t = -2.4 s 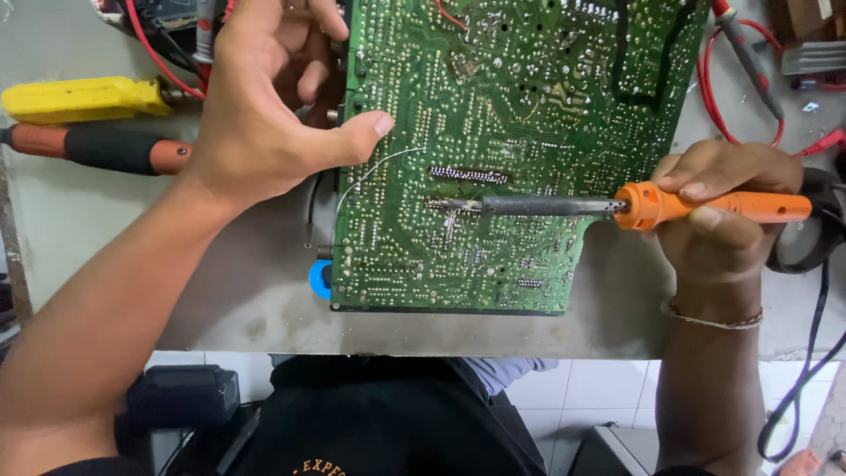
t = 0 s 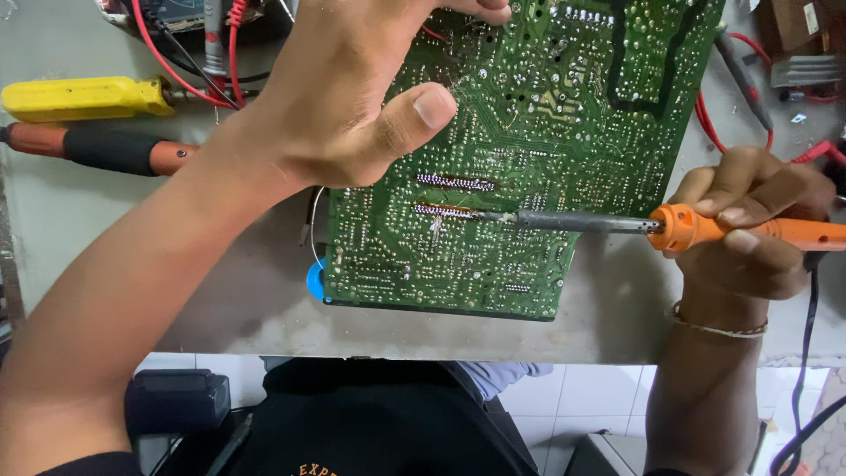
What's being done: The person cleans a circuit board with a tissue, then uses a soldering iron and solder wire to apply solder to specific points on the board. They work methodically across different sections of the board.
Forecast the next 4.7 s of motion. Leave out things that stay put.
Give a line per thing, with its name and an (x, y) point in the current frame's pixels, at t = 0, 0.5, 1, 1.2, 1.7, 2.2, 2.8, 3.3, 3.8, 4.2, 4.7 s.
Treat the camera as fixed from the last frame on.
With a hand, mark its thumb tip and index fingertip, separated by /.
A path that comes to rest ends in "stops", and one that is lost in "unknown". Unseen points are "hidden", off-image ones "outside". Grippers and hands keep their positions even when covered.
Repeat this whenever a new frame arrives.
orange-handled soldering iron: (669, 229) (656, 220) (655, 221) (664, 216) (659, 220) (654, 220) (665, 219) (677, 217) (685, 221) (685, 223) (680, 207)
right hand: (731, 234)/(730, 226) (721, 223)/(717, 217) (716, 223)/(715, 217) (728, 222)/(725, 213) (721, 223)/(722, 217) (715, 223)/(717, 217) (729, 224)/(731, 218) (742, 220)/(738, 214) (752, 227)/(754, 216) (753, 228)/(751, 220) (745, 204)/(739, 198)

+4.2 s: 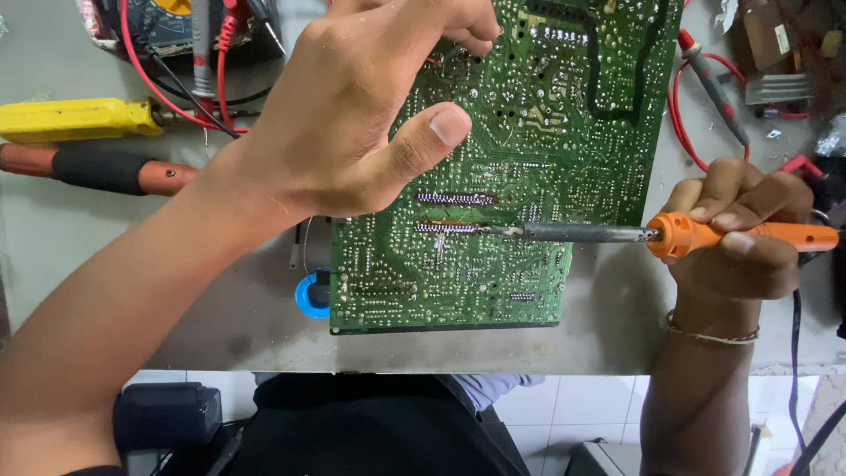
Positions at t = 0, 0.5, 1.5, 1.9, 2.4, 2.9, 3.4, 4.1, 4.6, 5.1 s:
orange-handled soldering iron: (666, 235) (661, 219) (656, 208) (655, 210) (658, 212) (659, 212) (657, 212) (657, 211) (662, 216) (662, 219)
thin silver solder wire: (309, 225) (309, 225) hidden hidden (473, 241) (474, 242) (473, 240) (467, 240) (469, 245) (464, 240)
left hand: (454, 115)/(486, 46) (456, 111)/(488, 46) (396, 103)/(360, 115) (309, 243)/(302, 205) (426, 222)/(424, 254) (445, 248)/(426, 269) (450, 247)/(434, 267) (437, 246)/(422, 293) (453, 256)/(439, 276) (447, 246)/(436, 271)
right hand: (731, 240)/(729, 233) (723, 217)/(715, 212) (713, 201)/(708, 203) (715, 203)/(707, 205) (717, 206)/(710, 208) (718, 206)/(711, 207) (717, 207)/(707, 204) (719, 205)/(711, 206) (723, 216)/(713, 210) (725, 223)/(719, 213)

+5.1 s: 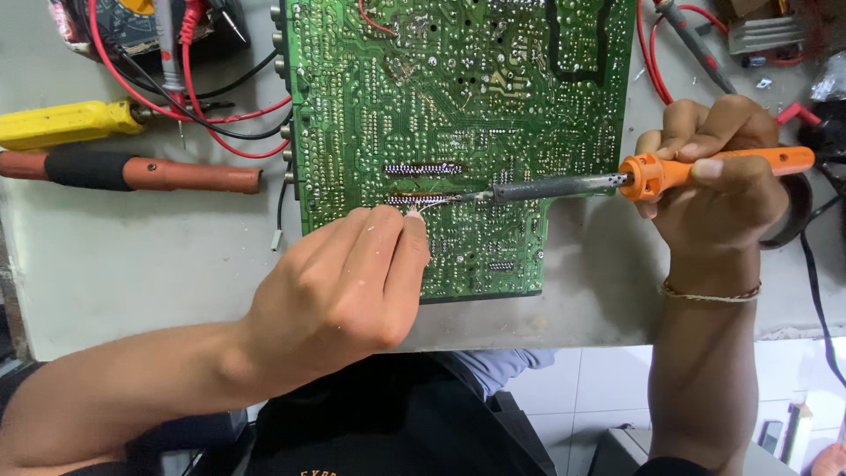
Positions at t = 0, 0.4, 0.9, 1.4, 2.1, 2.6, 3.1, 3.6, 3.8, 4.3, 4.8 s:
orange-handled soldering iron: (637, 178) (634, 181) (632, 181) (633, 181) (637, 187) (630, 177) (637, 169) (630, 177) (637, 180) (646, 199) (643, 198)
left hand: (407, 215)/(401, 241) (399, 216)/(390, 267) (397, 212)/(389, 272) (399, 207)/(391, 265) (382, 207)/(395, 257) (396, 206)/(378, 260) (368, 142)/(369, 166) (371, 152)/(374, 162) (369, 151)/(376, 166) stops
right hand: (701, 176)/(693, 166) (696, 179)/(690, 168) (695, 176)/(691, 167) (695, 175)/(690, 167) (696, 186)/(693, 178) (690, 170)/(679, 164) (699, 159)/(686, 156) (692, 167)/(679, 161) (699, 171)/(687, 164) (708, 198)/(703, 187) (708, 198)/(703, 182)

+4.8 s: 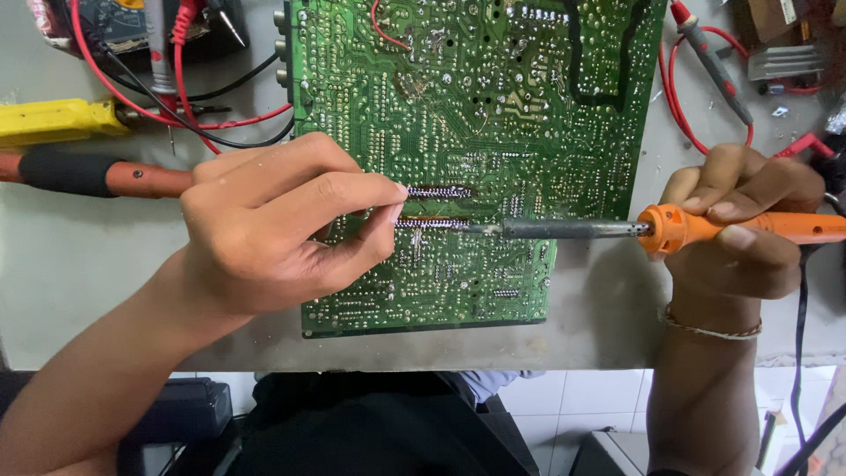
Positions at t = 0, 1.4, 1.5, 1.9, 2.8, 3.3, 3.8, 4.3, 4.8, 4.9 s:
orange-handled soldering iron: (658, 229) (664, 225) (660, 225) (656, 223) (659, 223) (659, 223) (662, 225) (659, 224) (654, 206) (663, 202)
right hand: (728, 235)/(723, 218) (731, 227)/(723, 218) (728, 227)/(720, 216) (727, 226)/(717, 212) (729, 229)/(721, 215) (733, 227)/(723, 214) (735, 228)/(724, 217) (731, 230)/(725, 217) (724, 204)/(712, 196) (731, 198)/(715, 194)

